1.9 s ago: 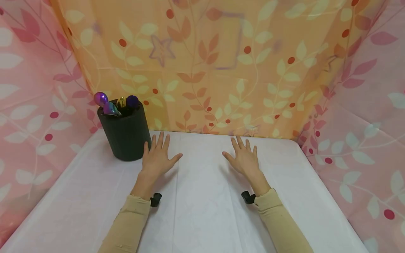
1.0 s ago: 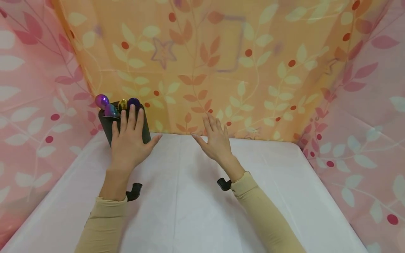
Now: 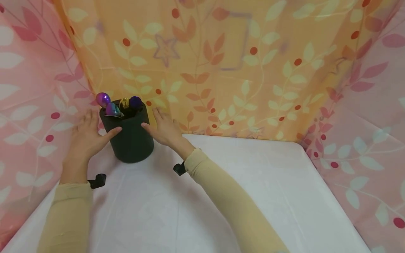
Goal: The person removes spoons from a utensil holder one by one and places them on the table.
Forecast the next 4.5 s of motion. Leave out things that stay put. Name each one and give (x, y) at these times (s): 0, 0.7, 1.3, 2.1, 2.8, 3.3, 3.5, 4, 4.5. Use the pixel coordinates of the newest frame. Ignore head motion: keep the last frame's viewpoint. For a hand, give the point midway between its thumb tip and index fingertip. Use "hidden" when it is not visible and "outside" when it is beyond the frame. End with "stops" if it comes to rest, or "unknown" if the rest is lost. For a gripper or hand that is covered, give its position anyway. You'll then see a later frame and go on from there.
dark green utensil holder: (129, 136) (130, 136) (136, 138) (164, 145) (193, 150) (201, 153) stops
slim dark purple spoon: (135, 103) (135, 103) (143, 104) (175, 110) (209, 116) (218, 119) stops
iridescent spoon with ornate handle: (113, 110) (113, 110) (122, 112) (154, 118) (188, 124) (198, 127) stops
bright purple spoon with blue handle: (103, 100) (103, 100) (110, 102) (143, 107) (177, 111) (186, 114) stops
left hand: (103, 118) (108, 116) (118, 118) (148, 124) (181, 130) (189, 133) (187, 131) stops
right hand: (146, 114) (139, 112) (147, 114) (177, 122) (210, 129) (219, 131) (219, 132) (223, 128) (221, 116)

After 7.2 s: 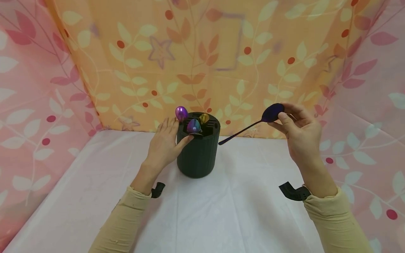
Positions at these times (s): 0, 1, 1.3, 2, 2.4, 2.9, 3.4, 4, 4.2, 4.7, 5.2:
slim dark purple spoon: (258, 122) (223, 172) (221, 174) (219, 178) stops
right hand: (279, 109) (227, 150) (223, 151) (220, 156) (224, 156) (228, 137) (206, 132) (193, 135) (191, 135) (192, 134) (199, 125)

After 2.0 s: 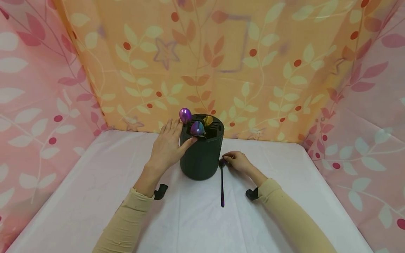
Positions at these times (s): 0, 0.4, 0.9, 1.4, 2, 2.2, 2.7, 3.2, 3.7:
right hand: (224, 158) (227, 158) (232, 140) (209, 134) (197, 137) (195, 137) (195, 135) (203, 127) (212, 122)

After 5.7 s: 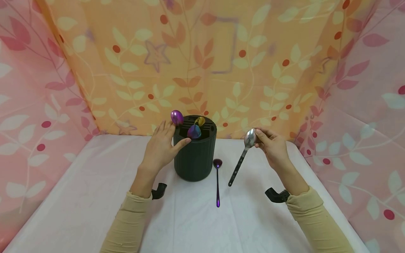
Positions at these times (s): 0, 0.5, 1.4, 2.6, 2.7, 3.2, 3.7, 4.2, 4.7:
silver spoon with dark patterned handle: (243, 155) (235, 167) (230, 177) stops
right hand: (255, 130) (240, 142) (230, 153) (232, 154) (233, 151) (227, 133) (204, 131) (195, 129) (195, 128)

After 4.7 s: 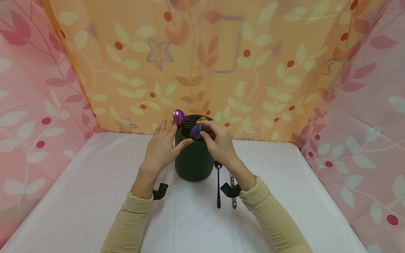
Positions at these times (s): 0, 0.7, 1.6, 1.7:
iridescent spoon with ornate handle: (196, 131) (202, 126) (236, 113) (241, 113)
right hand: (198, 128) (205, 120) (254, 101) (262, 100)

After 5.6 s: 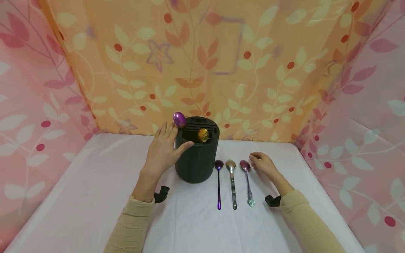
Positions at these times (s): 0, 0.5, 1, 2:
right hand: (250, 156) (251, 144) (232, 133) (182, 115)

